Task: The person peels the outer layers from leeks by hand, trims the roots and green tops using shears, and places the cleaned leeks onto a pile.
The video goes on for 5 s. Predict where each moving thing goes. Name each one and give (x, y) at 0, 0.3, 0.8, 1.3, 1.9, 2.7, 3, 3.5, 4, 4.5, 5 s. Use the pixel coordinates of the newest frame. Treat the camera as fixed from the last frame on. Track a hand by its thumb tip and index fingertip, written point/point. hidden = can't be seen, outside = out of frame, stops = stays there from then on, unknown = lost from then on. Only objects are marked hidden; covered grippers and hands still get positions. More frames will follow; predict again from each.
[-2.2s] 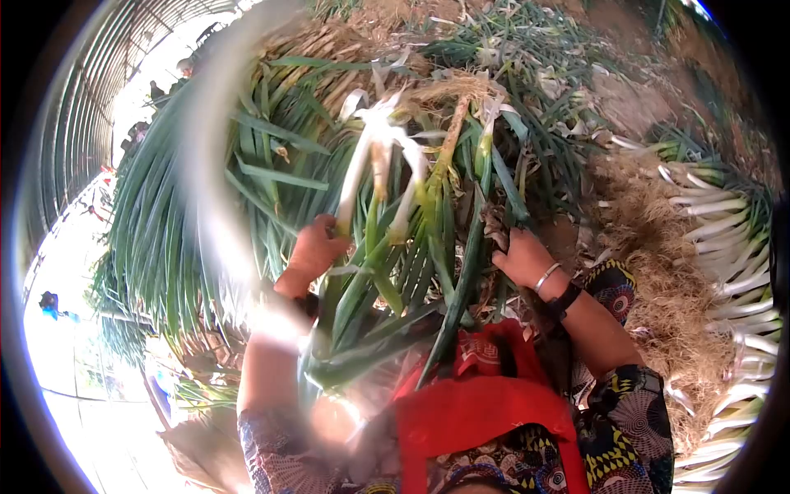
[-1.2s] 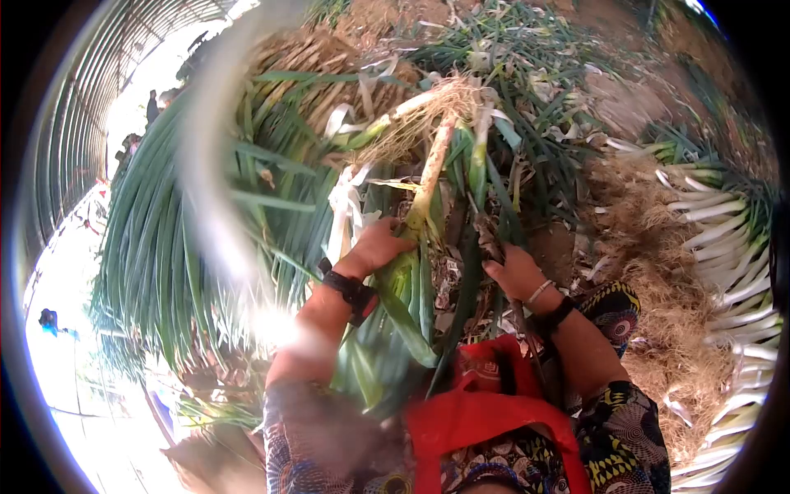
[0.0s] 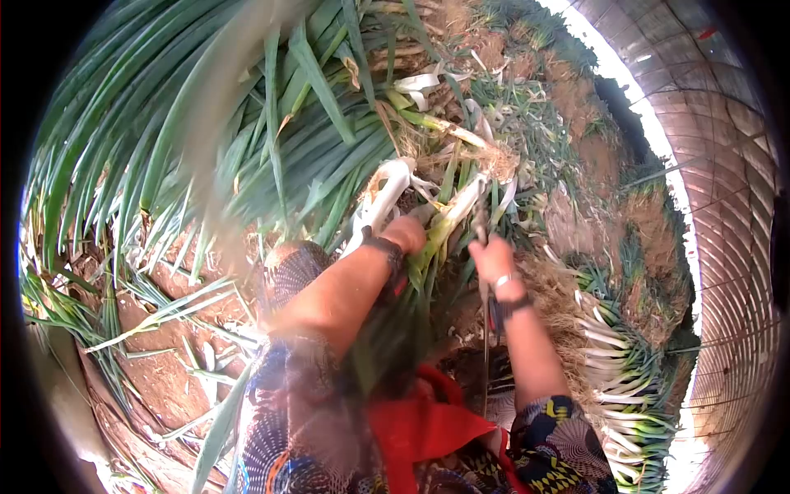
metal shears: (481, 220) (444, 319) (467, 257) (477, 222) (467, 289) (461, 317) (473, 272) (485, 229) (472, 283) (500, 255) hidden
leek with loose outer skin: (436, 237) (436, 234) (441, 226) (435, 233) (436, 237) (431, 244) (429, 244) (426, 244) (426, 240) (432, 243) (480, 259)
left hand: (414, 242)/(413, 238) (412, 237)/(411, 238) (423, 244)/(424, 242) (418, 248)/(414, 249) (415, 250)/(410, 242) (409, 240)/(412, 236) (409, 239)/(406, 238) (410, 241)/(407, 237) (409, 240)/(405, 235) (425, 249)/(413, 232) (469, 287)/(458, 266)
right hand: (470, 243)/(480, 245) (447, 353)/(457, 334) (459, 286)/(475, 282) (471, 247)/(479, 246) (469, 321)/(478, 312) (468, 351)/(477, 329) (474, 304)/(483, 299) (478, 255)/(490, 252) (477, 311)/(480, 296) (486, 272)/(502, 272) (486, 244)/(476, 245)

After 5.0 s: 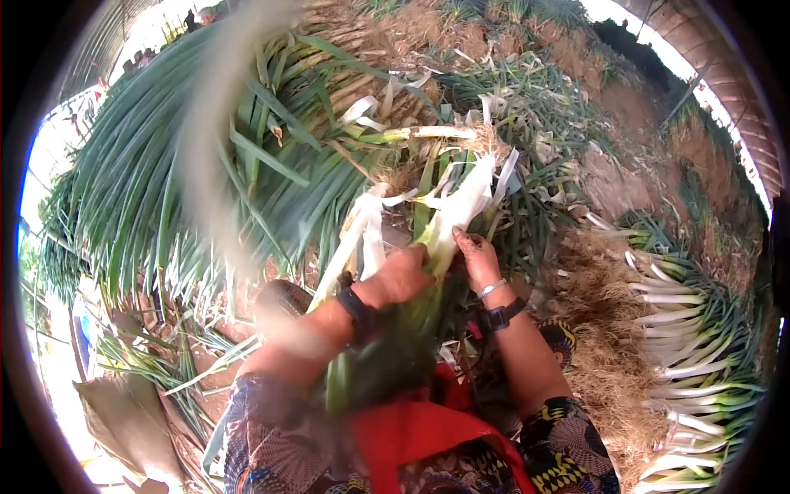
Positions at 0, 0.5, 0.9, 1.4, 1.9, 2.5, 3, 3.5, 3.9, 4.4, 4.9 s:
peeled white leek: (336, 266) (340, 271) (320, 216) (369, 293) (318, 331) (300, 312) (301, 317) (313, 334) (312, 338) (384, 328) hidden
leek with loose outer skin: (442, 247) (433, 255) (423, 253) (418, 261) (408, 299) (409, 282) (405, 281) (402, 302) (399, 310) (408, 288) (417, 267)
left hand: (434, 278)/(423, 260) (348, 276)/(331, 272) (331, 234)/(321, 215) (349, 324)/(355, 308) (304, 369)/(311, 338) (294, 342)/(294, 323) (299, 347)/(300, 327) (303, 362)/(303, 336) (303, 369)/(304, 347) (335, 369)/(342, 337) (320, 284)/(324, 240)
right hand: (457, 231)/(455, 235) (444, 244)/(441, 244) (438, 247)/(441, 245) (470, 241)/(447, 230) (495, 189)/(493, 186) (497, 218)/(495, 217) (402, 218)/(407, 229) (439, 211)/(441, 185) (476, 207)/(472, 185) (461, 266)/(470, 263) unknown

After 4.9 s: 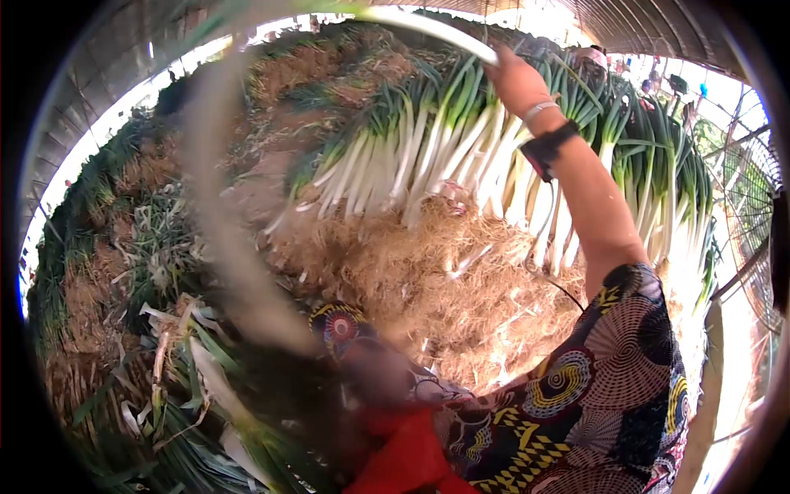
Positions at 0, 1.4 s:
left hand: outside/(200, 492) (226, 430)/(227, 429)
right hand: (487, 68)/(496, 62) (268, 399)/(271, 396)

